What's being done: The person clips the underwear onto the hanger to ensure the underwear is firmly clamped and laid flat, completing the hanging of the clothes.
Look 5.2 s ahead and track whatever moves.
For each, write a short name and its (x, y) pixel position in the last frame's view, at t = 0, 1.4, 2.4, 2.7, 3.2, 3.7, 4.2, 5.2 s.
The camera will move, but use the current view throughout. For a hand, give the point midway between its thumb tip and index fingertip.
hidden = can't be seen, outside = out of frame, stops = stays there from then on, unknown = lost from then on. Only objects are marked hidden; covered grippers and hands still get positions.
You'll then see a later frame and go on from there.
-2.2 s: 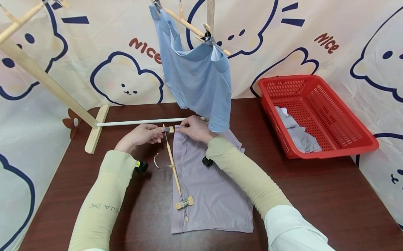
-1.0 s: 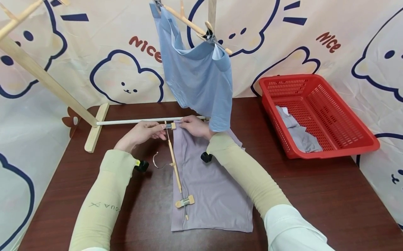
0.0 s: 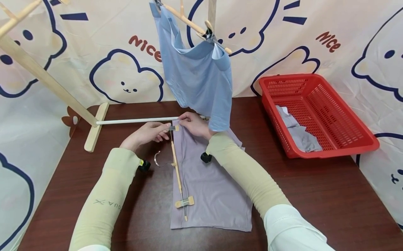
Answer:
left hand: (165, 128) (157, 130) (180, 149) (187, 168) (186, 196) (184, 202) (181, 202) (172, 204)
right hand: (175, 120) (178, 128) (188, 145) (193, 150) (195, 159) stops

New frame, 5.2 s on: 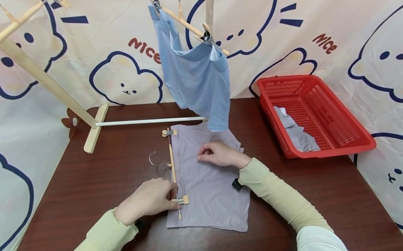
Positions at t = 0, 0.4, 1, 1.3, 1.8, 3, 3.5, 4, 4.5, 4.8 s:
wooden clip hanger: (173, 165) (170, 162) (166, 161) (165, 164) (166, 164) (163, 162) (166, 158) (170, 153) stops
lilac underwear: (207, 181) (207, 181) (207, 181) (207, 181) (206, 197) (206, 169) (208, 166) (208, 163) stops
left hand: (171, 204) (166, 201) (157, 202) (156, 203) (157, 203) (143, 201) (148, 196) (156, 189) stops
right hand: (195, 159) (195, 159) (190, 167) (183, 178) (173, 190) (174, 199) (173, 210) (182, 199) stops

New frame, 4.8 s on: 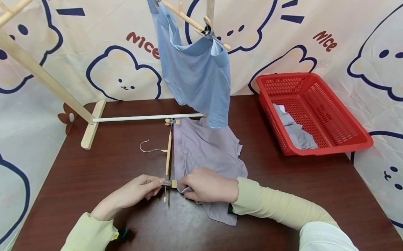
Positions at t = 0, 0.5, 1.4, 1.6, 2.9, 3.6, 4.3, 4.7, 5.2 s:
lilac underwear: (207, 159) (207, 157) (208, 154) (208, 154) (208, 158) (208, 160) (204, 160) (200, 151) (192, 172)
left hand: (155, 188) (156, 190) (157, 187) (157, 186) (159, 186) (162, 188) (164, 168) (162, 166) (163, 163)
right hand: (183, 194) (182, 192) (184, 184) (183, 185) (174, 190) (174, 191) (170, 193) (181, 178) (188, 174)

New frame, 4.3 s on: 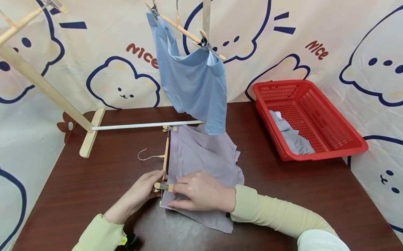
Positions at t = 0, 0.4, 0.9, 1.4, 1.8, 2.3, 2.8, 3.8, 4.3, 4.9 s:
wooden clip hanger: (166, 156) (163, 159) (162, 159) (156, 153) (149, 148) (137, 142) (122, 133) (93, 107) (90, 89) (93, 63)
lilac underwear: (203, 165) (198, 157) (190, 178) (188, 177) (179, 176) (168, 174) (148, 163) (129, 139) (126, 128) (124, 119)
left hand: (163, 175) (160, 173) (162, 170) (154, 168) (144, 164) (132, 160) (118, 153) (91, 129) (88, 114) (88, 87)
right hand: (169, 199) (180, 184) (187, 181) (189, 175) (192, 171) (193, 169) (195, 161) (212, 90) (208, 79) (210, 69)

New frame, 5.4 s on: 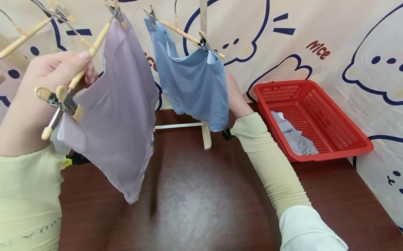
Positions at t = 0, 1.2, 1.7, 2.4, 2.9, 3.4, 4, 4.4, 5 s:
wooden clip hanger: (94, 50) (100, 28) (103, 36) stops
lilac underwear: (120, 112) (125, 86) (124, 89) stops
left hand: (87, 71) (97, 42) (99, 48) (96, 50) (84, 60) (85, 78) (96, 114) (131, 133) (180, 148)
right hand: (208, 79) (208, 80) (208, 80) (211, 83) (231, 79) (251, 78) (273, 86) (282, 95) (283, 115)

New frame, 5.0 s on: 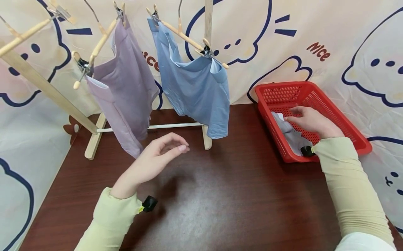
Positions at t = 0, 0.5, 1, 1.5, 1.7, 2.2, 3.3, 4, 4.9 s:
gray underwear: (293, 137) (293, 137) (293, 139) (290, 135) (283, 128) (280, 111) (240, 168) (237, 181) (244, 170)
left hand: (181, 147) (192, 149) (196, 145) (196, 144) (196, 144) (201, 143) (223, 151) (226, 160) (205, 152)
right hand: (283, 116) (285, 124) (280, 129) (281, 121) (283, 110) (287, 87) (249, 143) (249, 164) (275, 151)

